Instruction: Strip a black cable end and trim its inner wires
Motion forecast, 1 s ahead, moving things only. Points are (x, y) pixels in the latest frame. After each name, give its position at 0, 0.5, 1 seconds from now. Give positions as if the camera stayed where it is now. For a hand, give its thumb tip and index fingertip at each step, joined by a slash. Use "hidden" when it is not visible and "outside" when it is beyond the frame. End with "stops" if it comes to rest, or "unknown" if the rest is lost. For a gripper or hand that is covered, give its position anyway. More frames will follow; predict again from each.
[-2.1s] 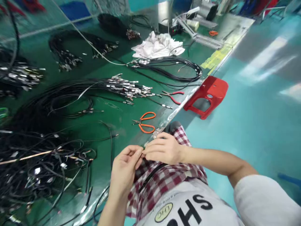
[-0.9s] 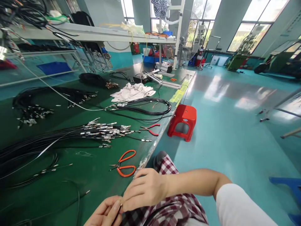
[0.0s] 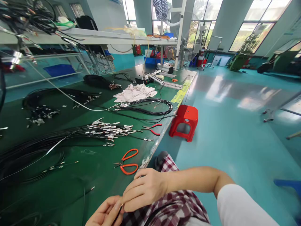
black cable with metal tip: (118, 213) outside outside
right hand: (131, 210)/(128, 207) (123, 199)/(133, 187) (127, 207)/(125, 214)

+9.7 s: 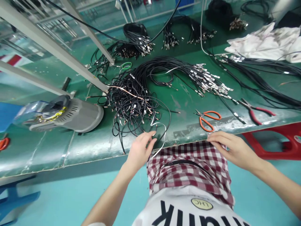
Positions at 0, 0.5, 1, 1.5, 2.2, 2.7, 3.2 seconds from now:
thin white cable: (156, 124) (152, 119) (130, 94) (106, 87) (94, 80) (94, 87) (94, 93)
left hand: (156, 141)/(157, 133) (129, 93)/(131, 92) (29, 27)/(43, 39) (38, 45)/(45, 52) (66, 45)/(73, 52) unknown
right hand: (215, 145)/(207, 142) (196, 143)/(189, 143) (191, 138)/(186, 136) stops

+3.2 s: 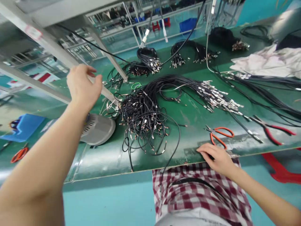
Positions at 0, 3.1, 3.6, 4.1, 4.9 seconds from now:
long black cable: (176, 146) (181, 154) (170, 157) (218, 194) (182, 166)
left hand: (110, 83)/(108, 79) (160, 136)/(164, 134) (145, 113)/(157, 106) (211, 173)/(212, 158) (210, 174)/(216, 169)

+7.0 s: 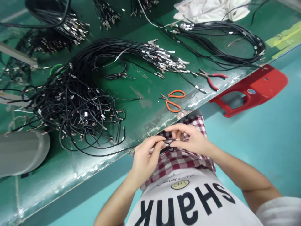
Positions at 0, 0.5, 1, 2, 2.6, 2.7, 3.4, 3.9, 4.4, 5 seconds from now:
red-handled pliers: (209, 78) (209, 78) (209, 78) (210, 77) (208, 104) (196, 121) (196, 154) (197, 158) (198, 163) (198, 165)
long black cable: (118, 151) (140, 141) (117, 173) (122, 164) (112, 169) (115, 168) (121, 162) (124, 161) stops
left hand: (161, 144)/(165, 141) (133, 151)/(139, 143) (146, 170)/(150, 164) (165, 147)/(171, 140) (168, 143)/(175, 140) (167, 143)/(172, 139) (168, 155)/(175, 152) (170, 160)/(176, 162) (171, 163)/(177, 167) (172, 164)/(179, 170)
right hand: (170, 145)/(166, 136) (218, 108)/(214, 109) (194, 125)/(191, 131) (210, 85)/(215, 72) (210, 111)/(204, 106) (200, 129)/(192, 121) (197, 161)/(190, 150) (198, 164)/(190, 154) (199, 166)/(192, 157) (199, 170)/(192, 160)

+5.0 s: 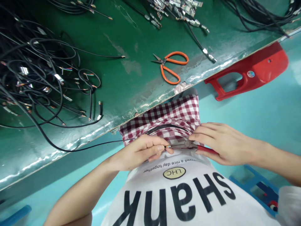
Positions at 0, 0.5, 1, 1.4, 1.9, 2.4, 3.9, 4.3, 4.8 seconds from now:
red-handled pliers: (194, 146) (195, 148) (196, 154) (198, 159) (197, 149) (194, 139) (195, 157) (197, 159) (198, 159)
long black cable: (96, 145) (98, 144) (100, 144) (100, 144) (98, 146) (100, 145) (104, 145) (107, 144) (107, 142)
left hand: (166, 147)/(174, 154) (166, 149)/(173, 155) (168, 156)/(173, 161) (166, 160)/(168, 166) (163, 149)/(168, 153) (164, 143)/(166, 148) (169, 158)/(170, 164) (170, 160)/(171, 166) (170, 160)/(171, 167)
right hand: (198, 153)/(189, 141) (198, 155)/(189, 143) (199, 160)/(192, 155) (203, 164)/(195, 162) (205, 159)/(192, 147) (199, 146)/(192, 143) (196, 162)/(197, 163) (198, 165)/(201, 166) (199, 164)/(202, 167)

